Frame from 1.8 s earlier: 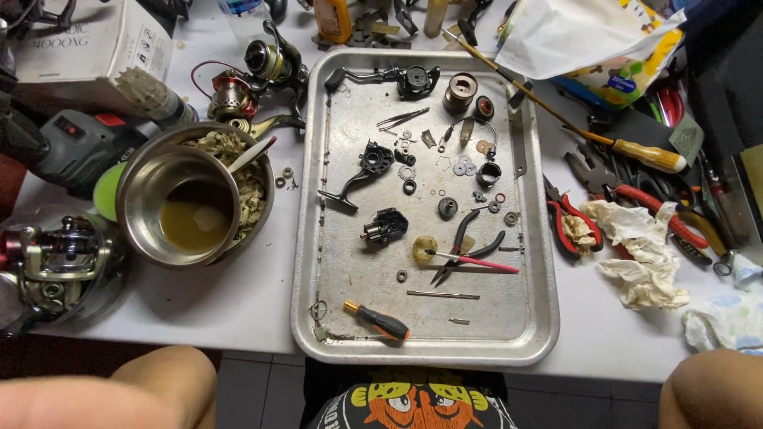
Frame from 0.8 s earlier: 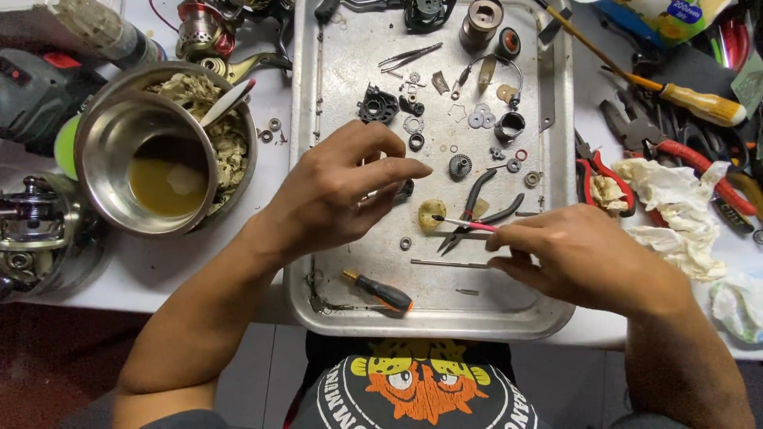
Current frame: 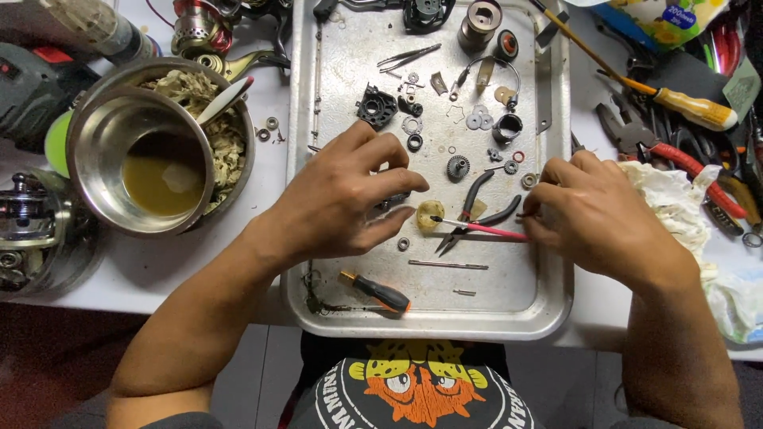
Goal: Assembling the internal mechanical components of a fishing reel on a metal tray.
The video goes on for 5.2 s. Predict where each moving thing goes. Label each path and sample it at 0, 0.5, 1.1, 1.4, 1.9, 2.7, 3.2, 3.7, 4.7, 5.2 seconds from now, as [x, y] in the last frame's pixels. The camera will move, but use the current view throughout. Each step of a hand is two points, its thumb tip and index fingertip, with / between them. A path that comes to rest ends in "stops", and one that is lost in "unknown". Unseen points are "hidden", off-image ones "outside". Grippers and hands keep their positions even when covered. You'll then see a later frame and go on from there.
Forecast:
small metal ball bearing: [403, 244] hidden hidden hidden hidden hidden hidden hidden [429, 220] [430, 221]
short thin metal pin tool: [521, 217] [509, 205] [475, 216] [458, 209] [438, 199] hidden hidden [444, 194] [446, 221] [446, 224]
left hand: [413, 213]/[418, 187] [393, 237]/[392, 235] [394, 240]/[414, 233] [395, 240]/[413, 234] [390, 224]/[393, 225] [387, 262]/[397, 262] [389, 261]/[394, 263] [392, 249]/[400, 246] [428, 230]/[433, 197] [428, 229]/[433, 190]
right hand: [522, 231]/[529, 210] [518, 216]/[510, 197] [487, 217]/[480, 212] [475, 212]/[461, 200] [450, 191]/[450, 187] [437, 205]/[443, 203] [439, 203]/[443, 201] [457, 191]/[454, 187] [458, 227]/[460, 212] [463, 233]/[463, 220]

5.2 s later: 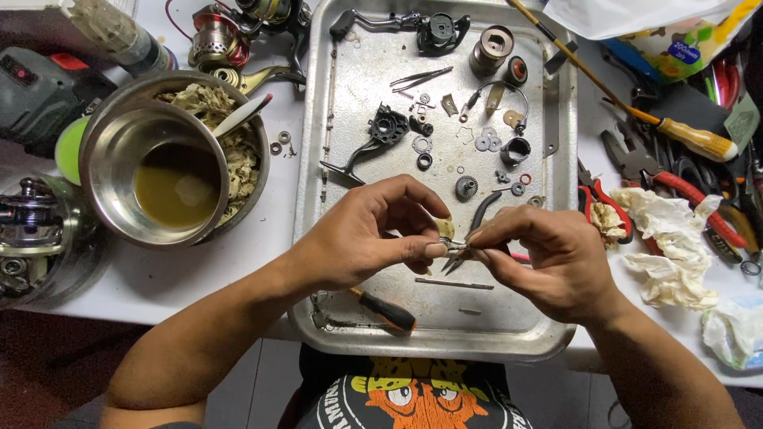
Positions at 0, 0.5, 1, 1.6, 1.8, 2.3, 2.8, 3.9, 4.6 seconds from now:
left hand: [443, 252]/[447, 213] [442, 254]/[447, 218] [442, 251]/[446, 214] [441, 257]/[448, 217] [442, 258]/[448, 216] [444, 262]/[438, 229] [446, 264]/[439, 228] [441, 261]/[435, 228] [439, 252]/[445, 223]

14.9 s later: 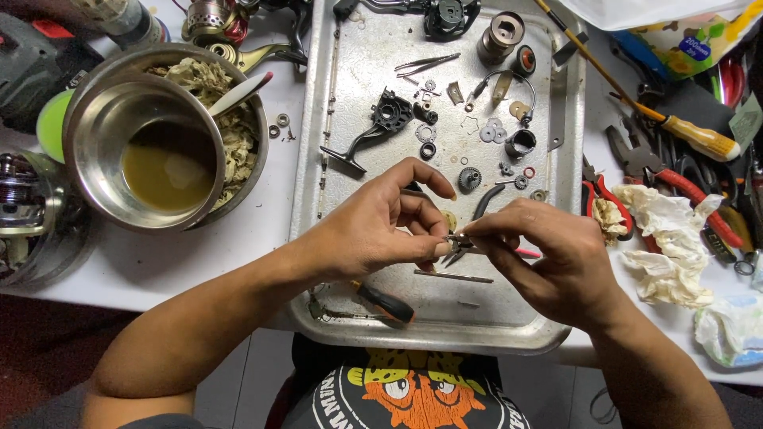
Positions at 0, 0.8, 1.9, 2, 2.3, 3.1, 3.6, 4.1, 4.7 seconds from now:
small metal ball bearing: [452, 242] [451, 241] [449, 223] [449, 223] [446, 218] [448, 220] [448, 222] stops
left hand: [447, 248]/[448, 202] [447, 247]/[447, 201] [446, 227]/[440, 190] [445, 225]/[439, 189] [445, 224]/[437, 186] [443, 228]/[438, 185] stops

